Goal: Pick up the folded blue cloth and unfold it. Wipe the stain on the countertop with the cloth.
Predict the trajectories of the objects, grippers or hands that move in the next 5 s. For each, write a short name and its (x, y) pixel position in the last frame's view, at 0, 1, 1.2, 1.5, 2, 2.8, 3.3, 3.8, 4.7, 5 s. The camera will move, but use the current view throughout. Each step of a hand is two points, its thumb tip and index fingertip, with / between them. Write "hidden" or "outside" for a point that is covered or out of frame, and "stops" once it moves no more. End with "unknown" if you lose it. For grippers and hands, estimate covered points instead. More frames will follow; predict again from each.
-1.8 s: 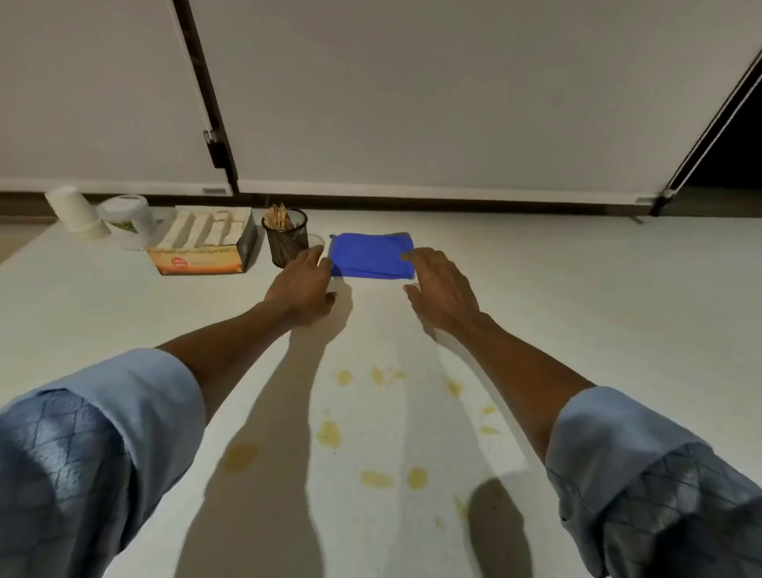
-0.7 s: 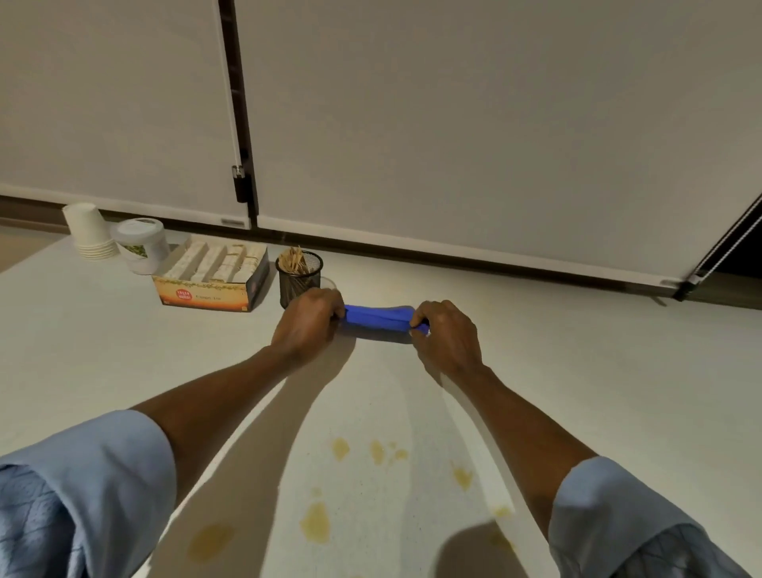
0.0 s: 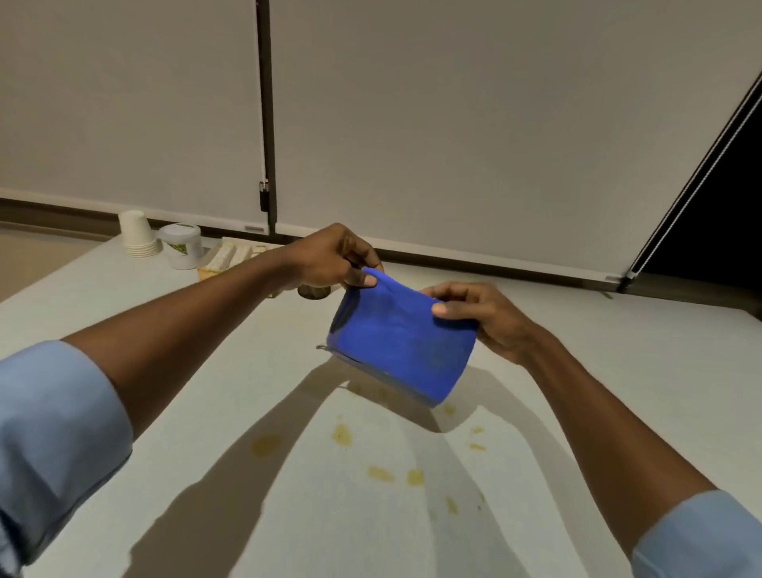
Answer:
blue cloth: (400, 338) (457, 492) (464, 488) (407, 499) (411, 512) (299, 470) (270, 451) (295, 459) (364, 490) (387, 472)
left hand: (368, 280)/(376, 281) outside/(341, 509) outside/(324, 554) outside/(331, 513) outside/(298, 523) outside/(199, 530) outside/(197, 572) outside/(226, 557) outside/(282, 500) outside/(300, 526)
right hand: (433, 314)/(424, 308) (465, 542)/(430, 477) (477, 532)/(436, 477) (413, 546)/(366, 495) (412, 562)/(371, 511) (286, 523)/(261, 467) (250, 489)/(238, 453) (286, 508)/(267, 460) (358, 535)/(339, 491) (368, 509)/(356, 463)

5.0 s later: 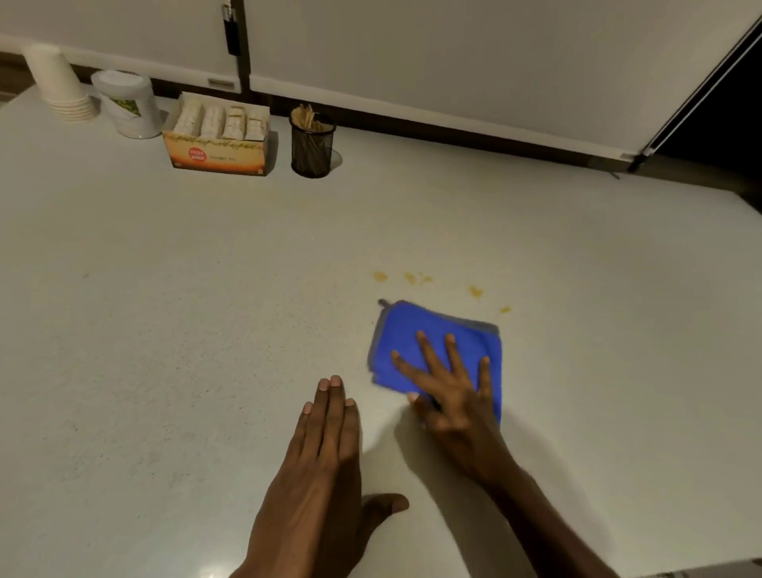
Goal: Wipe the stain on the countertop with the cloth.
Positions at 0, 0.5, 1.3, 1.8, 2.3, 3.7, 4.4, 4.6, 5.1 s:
blue cloth: (438, 355) (465, 375) (521, 331) (516, 330) (503, 319) (399, 311) (389, 296) (335, 293) (294, 308)
left hand: (417, 506)/(347, 407) (466, 524)/(394, 392) (531, 522)/(454, 407) (561, 512)/(475, 410) (551, 486)/(458, 415) (453, 475)/(356, 389) (321, 457)/(225, 363) (300, 451)/(213, 364) (253, 434)/(172, 347)
right hand: (414, 388)/(400, 349) (450, 410)/(428, 371) (494, 352)/(481, 320) (496, 356)/(479, 328) (487, 348)/(468, 324) (382, 345)/(359, 320) (374, 321)/(354, 298) (313, 319)/(294, 293) (272, 340)/(250, 313)

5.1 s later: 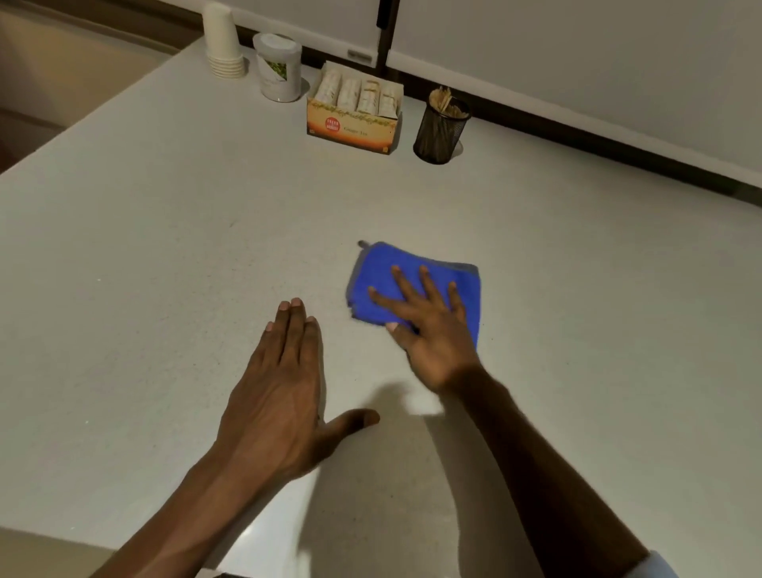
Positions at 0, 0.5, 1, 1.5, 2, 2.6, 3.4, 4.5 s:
blue cloth: (416, 292) (461, 296) (517, 308) (598, 337) (619, 377) (694, 394) (566, 304) (427, 332)
left hand: (379, 409)/(308, 306) (381, 405)/(311, 300) (413, 416)/(349, 314) (467, 427)/(411, 317) (529, 460)/(476, 334) (585, 474)/(524, 348) (510, 404)/(428, 302) (410, 389)/(345, 286)
right hand: (389, 319)/(373, 288) (433, 317)/(422, 282) (489, 330)/(478, 297) (563, 354)/(554, 323) (585, 402)/(582, 360) (650, 405)/(650, 368) (529, 319)/(524, 287) (400, 374)/(380, 332)

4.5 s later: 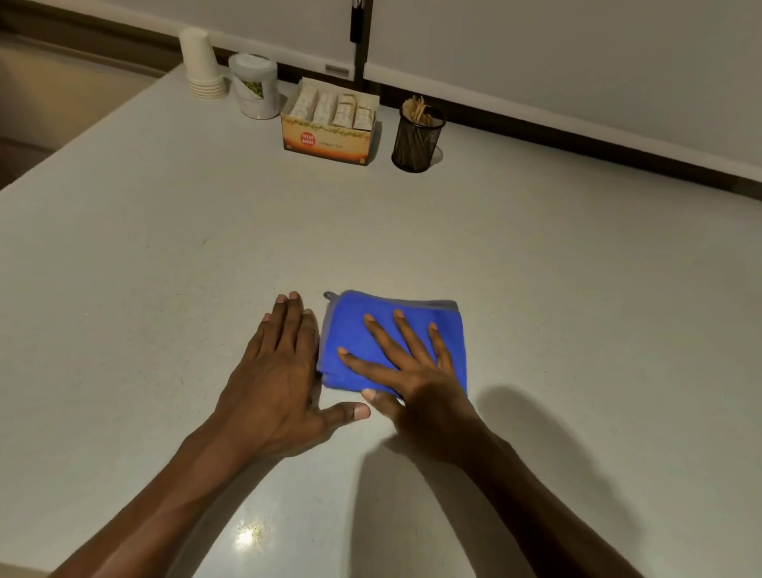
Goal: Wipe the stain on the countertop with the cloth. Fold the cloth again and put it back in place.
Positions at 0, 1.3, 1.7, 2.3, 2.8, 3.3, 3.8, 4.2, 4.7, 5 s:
blue cloth: (394, 344) (535, 406) (623, 340) (482, 408) (543, 343) (499, 369) (456, 349) (452, 335) (496, 255) (521, 176)
left hand: (371, 404)/(310, 301) (453, 452)/(417, 324) (475, 470)/(439, 345) (443, 469)/(393, 342) (446, 469)/(396, 337) (457, 374)/(444, 333) (409, 289)/(411, 280) (388, 291)/(378, 284) (428, 240)/(425, 226) (467, 160)/(466, 148)
right hand: (368, 388)/(346, 346) (500, 439)/(487, 392) (577, 336)/(578, 310) (440, 443)/(431, 393) (507, 354)/(500, 322) (477, 373)/(463, 356) (497, 371)/(507, 371) (527, 327)/(535, 332) (571, 253)/(574, 239) (575, 173)/(582, 164)

